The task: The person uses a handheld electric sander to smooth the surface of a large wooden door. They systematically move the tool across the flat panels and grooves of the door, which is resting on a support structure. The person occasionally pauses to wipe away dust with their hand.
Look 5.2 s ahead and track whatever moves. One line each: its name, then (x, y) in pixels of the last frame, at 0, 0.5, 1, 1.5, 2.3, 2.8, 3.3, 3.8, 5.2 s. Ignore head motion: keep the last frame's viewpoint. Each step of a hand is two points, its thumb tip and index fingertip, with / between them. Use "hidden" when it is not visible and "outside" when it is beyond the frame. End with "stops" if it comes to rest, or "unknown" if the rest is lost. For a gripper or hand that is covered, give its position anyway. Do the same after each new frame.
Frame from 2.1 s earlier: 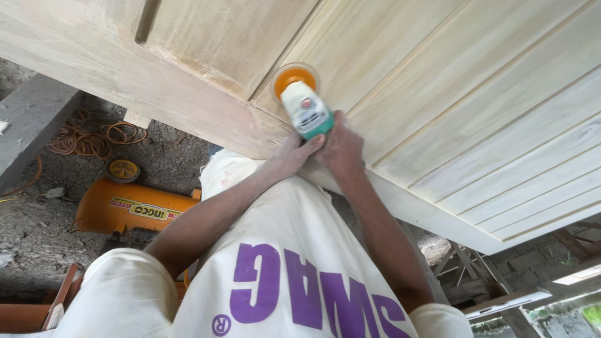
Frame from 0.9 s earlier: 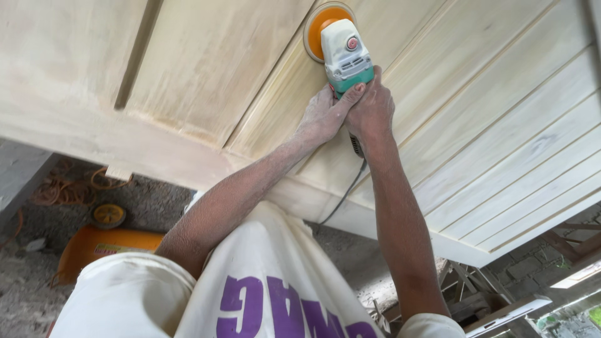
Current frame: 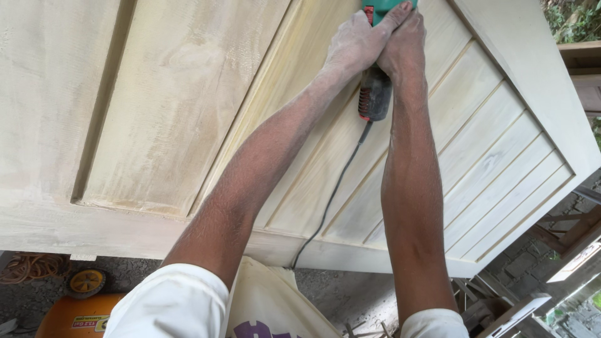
green and white electric sander with orange disc: (382, 19) (390, 33) (375, 13) (366, 6) (400, 59) (370, 46) (377, 12) (355, 17) (397, 22)
left hand: (404, 14)/(380, 46) (404, 39)/(377, 69) (390, 7)/(368, 36) outside/(372, 22) (417, 69)/(393, 83) (382, 59)/(364, 76) (394, 21)/(374, 45) (375, 29)/(362, 41) (413, 33)/(387, 57)
right hand: (381, 12)/(381, 28) (376, 39)/(380, 44) (368, 7)/(383, 11) outside/(372, 6) (388, 70)/(402, 69) (364, 57)/(382, 51) (374, 26)/(390, 21) (355, 33)/(375, 23) (391, 33)/(404, 32)

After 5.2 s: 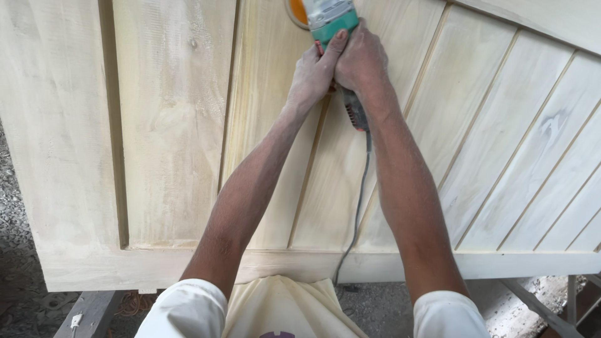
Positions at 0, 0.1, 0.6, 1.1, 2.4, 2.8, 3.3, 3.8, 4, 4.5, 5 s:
green and white electric sander with orange disc: (333, 28) (320, 41) (278, 185) (287, 269) outside (228, 309) (231, 280) (229, 282) (226, 258) (214, 258) (164, 255)
left hand: (342, 35)/(340, 62) (326, 48)/(327, 68) (287, 200)/(291, 202) (285, 298)/(284, 283) (221, 329)/(215, 305) outside outside outside outside (215, 284)/(227, 262) (163, 281)/(183, 259)
right hand: (333, 39)/(351, 32) (318, 53)/(340, 45) (290, 200)/(298, 179) (284, 286)/(301, 267) outside (212, 319)/(234, 297) (217, 289)/(239, 267) (217, 296)/(238, 276) (215, 275)/(237, 256) (208, 275)/(226, 262) (167, 270)/(184, 251)

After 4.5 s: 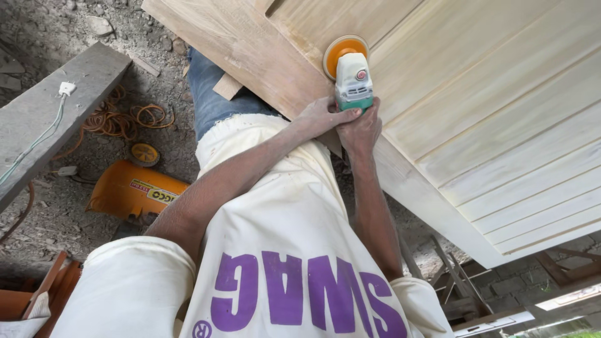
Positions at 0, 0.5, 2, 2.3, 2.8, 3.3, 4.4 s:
green and white electric sander with orange disc: (354, 92) (321, 54) (316, 50) (347, 81) (341, 79) (330, 62) (330, 60)
left hand: (358, 115)/(346, 106) (329, 77)/(319, 74) (323, 75)/(313, 74) (351, 104)/(337, 100) (346, 102)/(333, 97) (336, 87)/(323, 86) (338, 81)/(328, 76)
right hand: (336, 105)/(362, 102) (309, 74)/(339, 64) (306, 74)/(335, 61) (328, 98)/(355, 91) (324, 97)/(352, 89) (314, 86)/(345, 76) (316, 84)/(345, 70)

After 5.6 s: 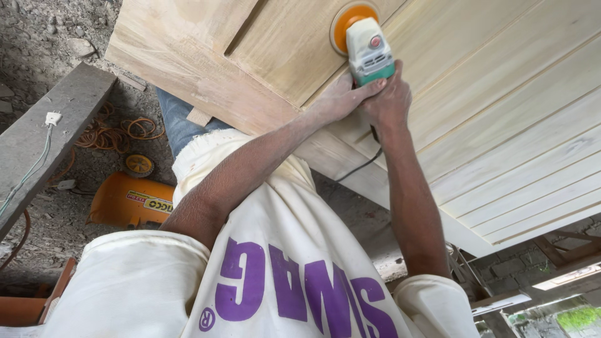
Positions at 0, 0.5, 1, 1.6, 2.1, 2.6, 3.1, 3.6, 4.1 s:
green and white electric sander with orange disc: (372, 64) (435, 4) outside outside (424, 21) outside outside outside outside
left hand: (382, 84)/(365, 77) (451, 16)/(430, 11) outside outside (443, 33)/(424, 32) outside outside outside outside
right hand: (356, 85)/(390, 67) (419, 20)/outside outside outside (407, 42)/(445, 22) outside outside outside outside

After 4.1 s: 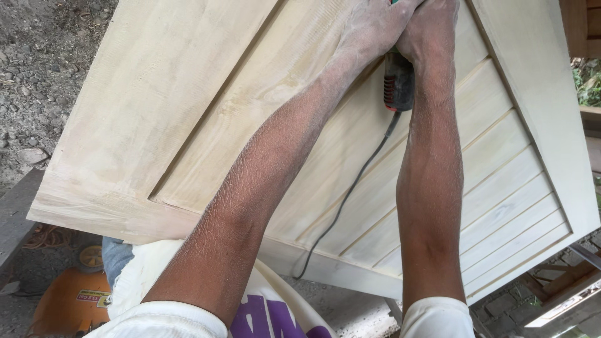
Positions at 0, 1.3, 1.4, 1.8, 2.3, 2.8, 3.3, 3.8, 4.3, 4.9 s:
green and white electric sander with orange disc: (398, 47) (393, 30) (393, 30) (392, 30) (365, 30) (378, 18) (390, 29) (384, 17) (383, 4) (393, 12)
left hand: outside/(409, 11) outside/(398, 13) outside/(399, 13) outside/(395, 18) (379, 38)/(361, 52) (396, 24)/(377, 38) outside/(386, 18) (400, 27)/(370, 41) (398, 10)/(382, 23) (408, 16)/(387, 32)
right hand: (394, 5)/(410, 5) outside outside outside/(401, 6) (356, 38)/(385, 22) (371, 20)/(393, 10) outside (375, 24)/(401, 8) (372, 8)/outside (389, 14)/(406, 9)

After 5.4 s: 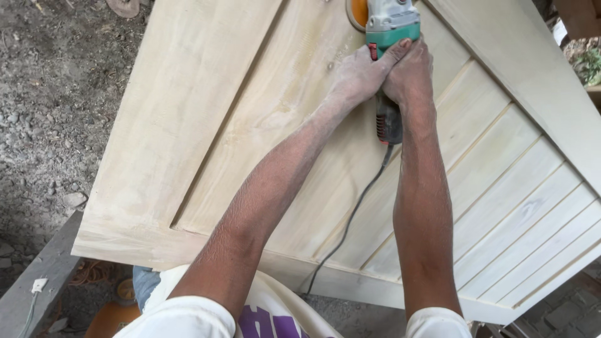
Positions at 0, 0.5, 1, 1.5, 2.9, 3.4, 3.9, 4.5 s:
green and white electric sander with orange disc: (392, 38) (362, 8) (362, 23) (405, 53) (330, 156) (367, 111) (365, 115) (292, 217)
left hand: (405, 44)/(385, 62) (376, 7)/(361, 37) (385, 15)/(371, 44) (418, 63)/(395, 76) (344, 170)/(338, 167) (376, 126)/(364, 134) (375, 131)/(356, 129) (300, 238)/(291, 232)
right hand: (380, 40)/(397, 36) (363, 3)/(376, 6) (374, 20)/(380, 24) (399, 56)/(414, 53) (339, 167)/(352, 150) (373, 121)/(385, 101) (357, 124)/(379, 110) (302, 228)/(312, 211)

